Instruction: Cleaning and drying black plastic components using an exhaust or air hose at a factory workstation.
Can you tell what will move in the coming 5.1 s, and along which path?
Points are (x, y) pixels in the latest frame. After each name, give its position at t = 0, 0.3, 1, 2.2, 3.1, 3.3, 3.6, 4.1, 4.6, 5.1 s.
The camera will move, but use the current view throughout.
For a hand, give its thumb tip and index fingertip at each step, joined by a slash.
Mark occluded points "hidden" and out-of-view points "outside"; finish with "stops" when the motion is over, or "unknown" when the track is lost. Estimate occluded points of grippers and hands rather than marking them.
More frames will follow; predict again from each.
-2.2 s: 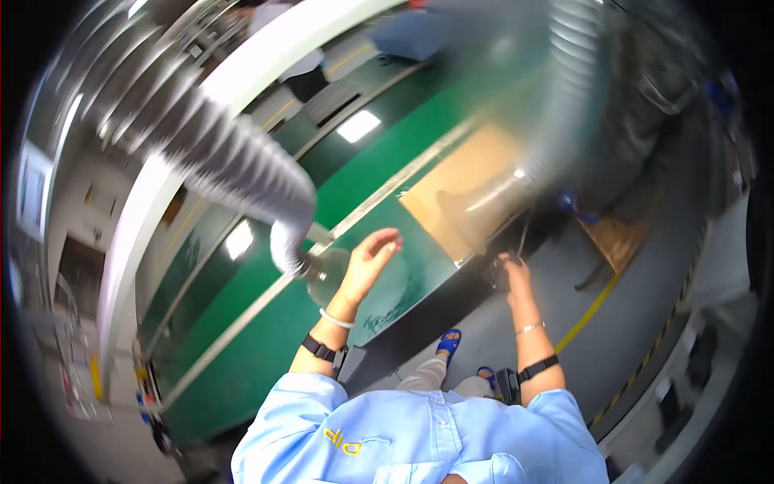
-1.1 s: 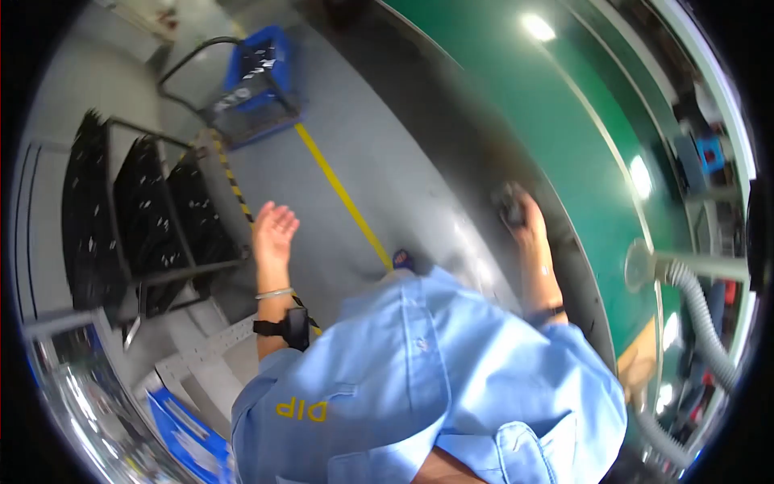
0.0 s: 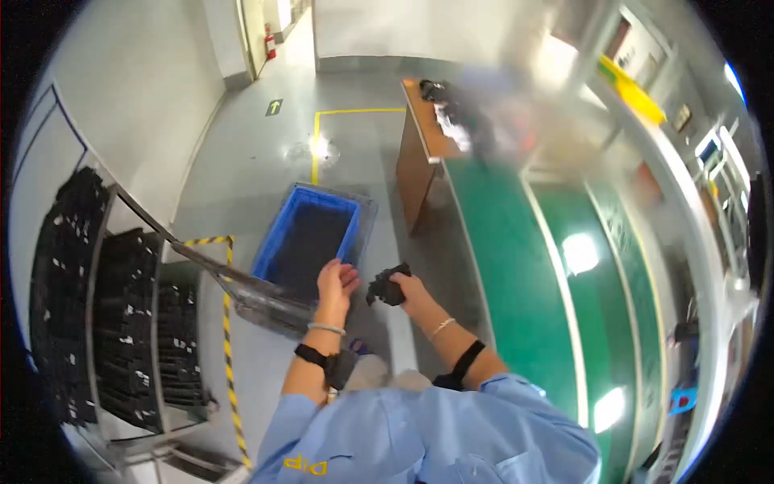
black cloth with white stripes: (387, 286) (357, 233) (306, 237) (318, 258) (309, 237) (313, 239) (306, 250) (312, 250) (302, 237) (320, 246)
left hand: (343, 266)/(345, 262) (327, 221)/(327, 218) (276, 262)/(268, 271) (325, 275)/(321, 275) (302, 272)/(297, 275) (319, 265)/(320, 271) (308, 263)/(316, 259) (306, 274)/(309, 278) (298, 253)/(305, 261) (300, 270)/(305, 278)
right hand: (392, 276)/(390, 272) (358, 229)/(358, 229) (345, 233)/(345, 230) (322, 250)/(322, 249) (329, 223)/(331, 220) (326, 246)/(331, 247) (304, 255)/(311, 258) (325, 234)/(327, 232) (307, 234)/(309, 231) (331, 239)/(332, 237)

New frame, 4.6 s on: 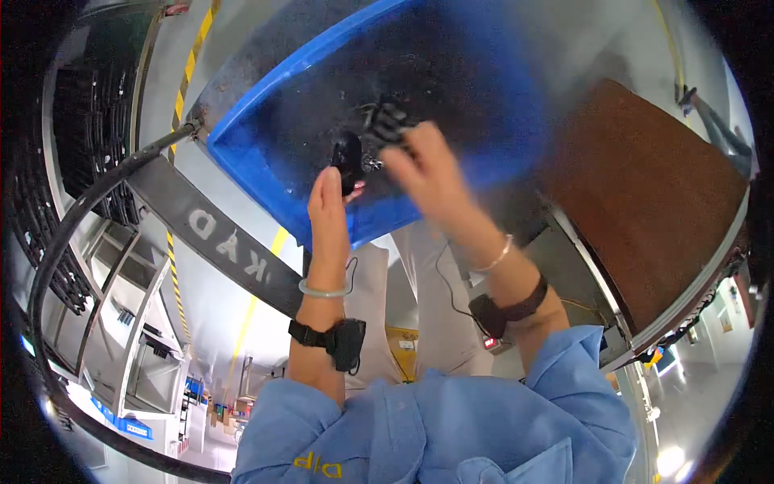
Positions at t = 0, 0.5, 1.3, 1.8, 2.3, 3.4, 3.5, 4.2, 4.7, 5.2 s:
black cloth with white stripes: (369, 136) (397, 112) (349, 157) (335, 184) (355, 159) (353, 209) (342, 230) (371, 227) (369, 219) (367, 213)
left hand: (332, 169)/(342, 165) (324, 145)/(326, 146) (327, 152)/(342, 152) (307, 185)/(321, 177) (336, 159)/(339, 153) (328, 198)/(362, 183) (319, 226)/(350, 204) (426, 241)/(411, 238) (376, 201)/(365, 191) (392, 230)/(371, 215)
right hand: (385, 161)/(397, 140) (427, 107)/(431, 100) (358, 146)/(362, 132) (328, 203)/(333, 193) (355, 137)/(363, 134) (345, 188)/(339, 176) (339, 210)/(326, 195) (328, 179)/(296, 161) (377, 147)/(359, 144) (368, 160)/(340, 141)

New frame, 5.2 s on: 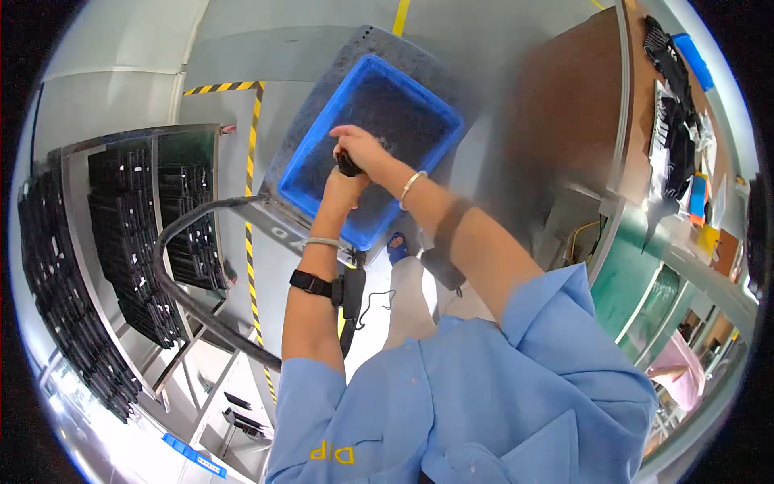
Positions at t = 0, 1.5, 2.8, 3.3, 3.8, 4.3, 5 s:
black cloth with white stripes: (348, 163) (529, 409) outside outside (340, 479) outside outside
left hand: (365, 172)/(357, 172) (551, 389)/(548, 379) outside outside outside outside outside
right hand: (339, 141)/(330, 140) (531, 436)/(534, 421) outside outside (336, 480)/(338, 478) outside outside

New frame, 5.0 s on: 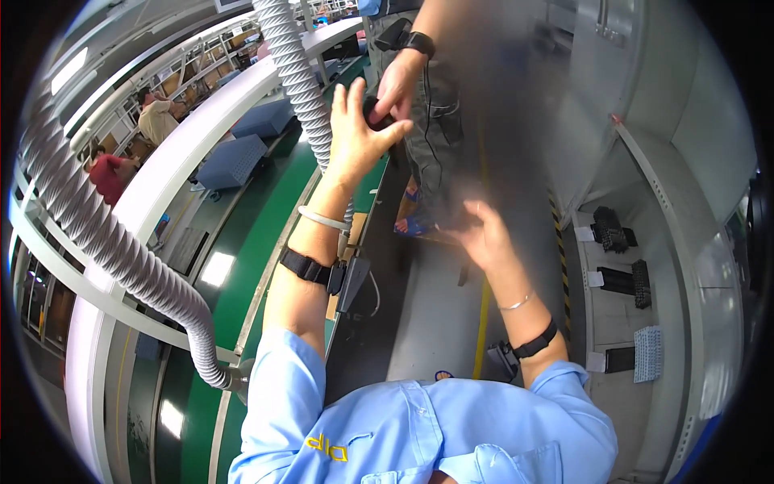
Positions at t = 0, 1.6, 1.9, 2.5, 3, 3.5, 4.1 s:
black cloth: (376, 115) (332, 362) (370, 433) outside outside outside (503, 461)
left hand: (395, 124)/(350, 82) (320, 377)/(313, 367) (371, 447)/(358, 444) outside outside outside (512, 452)/(521, 452)

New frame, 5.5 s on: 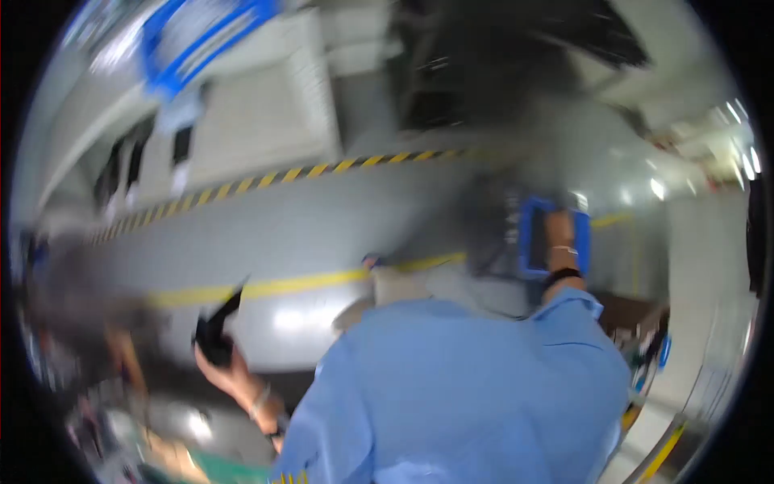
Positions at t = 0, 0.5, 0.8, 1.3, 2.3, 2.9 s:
black cloth: (216, 334) (189, 327) (163, 319) (136, 300) (108, 340) (107, 359)
platform trolley with handle: (514, 232) (465, 242) (436, 251) (387, 253) (291, 281) (283, 281)
blue plastic tub: (554, 240) (519, 251) (491, 257) (445, 261) (336, 282) (311, 287)
left hand: (219, 345)/(202, 335) (168, 339)/(170, 328) (149, 321)/(153, 311) (124, 301)/(129, 289) (98, 340)/(102, 330) (93, 353)/(100, 340)
right hand: (546, 224)/(548, 226) (478, 228)/(489, 231) (428, 244)/(441, 243) (344, 250)/(360, 249) (215, 298)/(228, 281) (165, 299)/(179, 282)

